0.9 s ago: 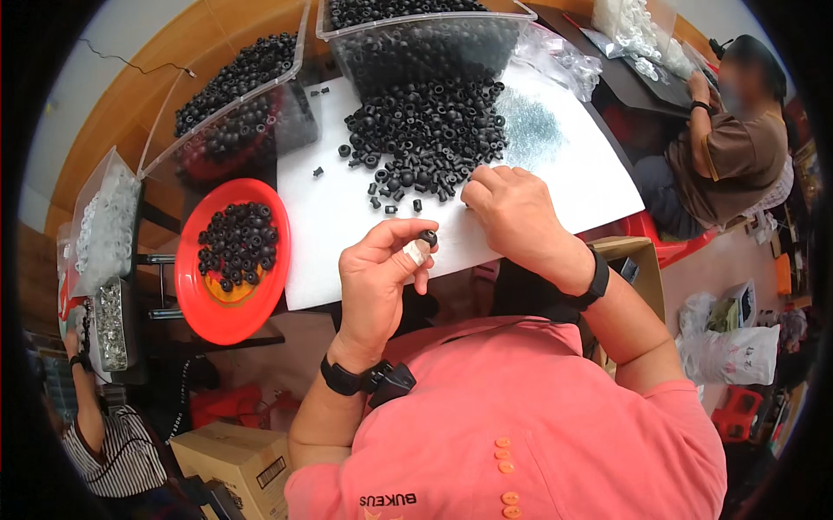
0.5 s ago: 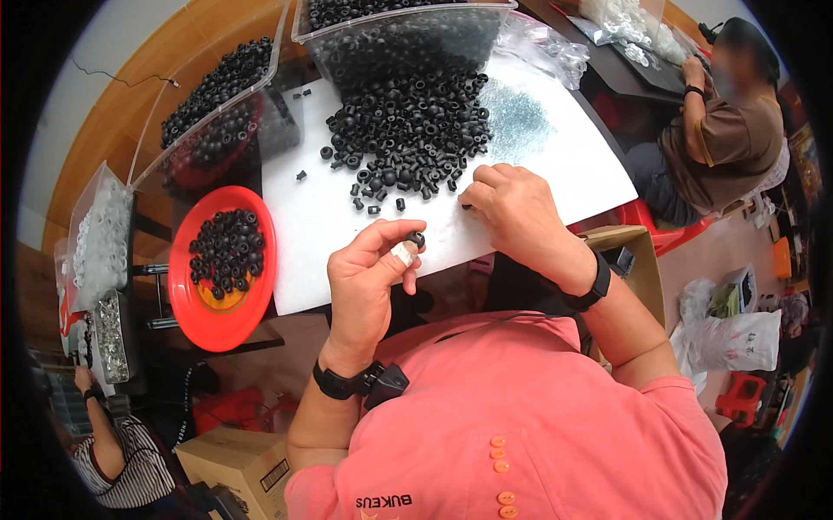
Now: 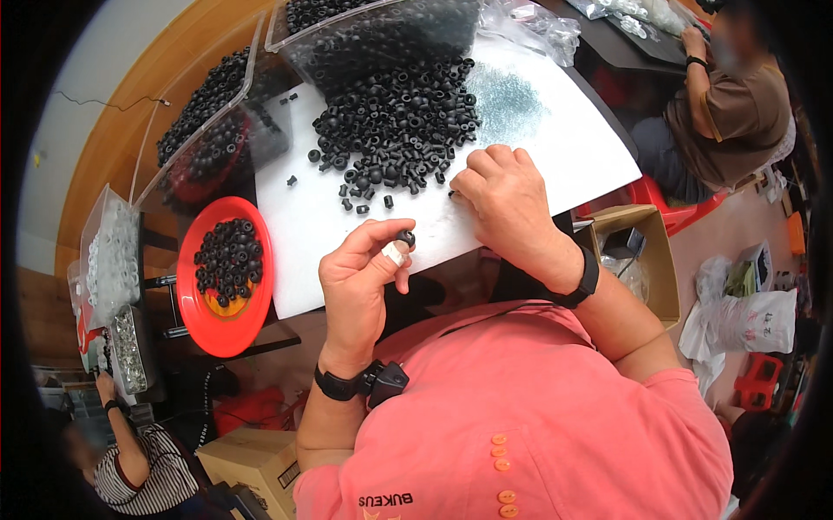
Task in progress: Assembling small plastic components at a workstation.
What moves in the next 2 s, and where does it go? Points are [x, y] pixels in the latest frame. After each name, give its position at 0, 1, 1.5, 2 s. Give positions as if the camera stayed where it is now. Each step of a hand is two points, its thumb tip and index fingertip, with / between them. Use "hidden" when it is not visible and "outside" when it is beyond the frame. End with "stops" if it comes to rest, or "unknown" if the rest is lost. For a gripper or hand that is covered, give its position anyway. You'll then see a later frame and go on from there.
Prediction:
round black plastic cap: [406, 238] [408, 239] [408, 240] [423, 227]
left hand: [405, 247]/[412, 222] [405, 245]/[410, 223] [405, 247]/[409, 223] [415, 233]/[426, 211]
right hand: [474, 193]/[470, 192] [459, 198]/[462, 194] [459, 196]/[457, 194] [449, 205]/[457, 195]

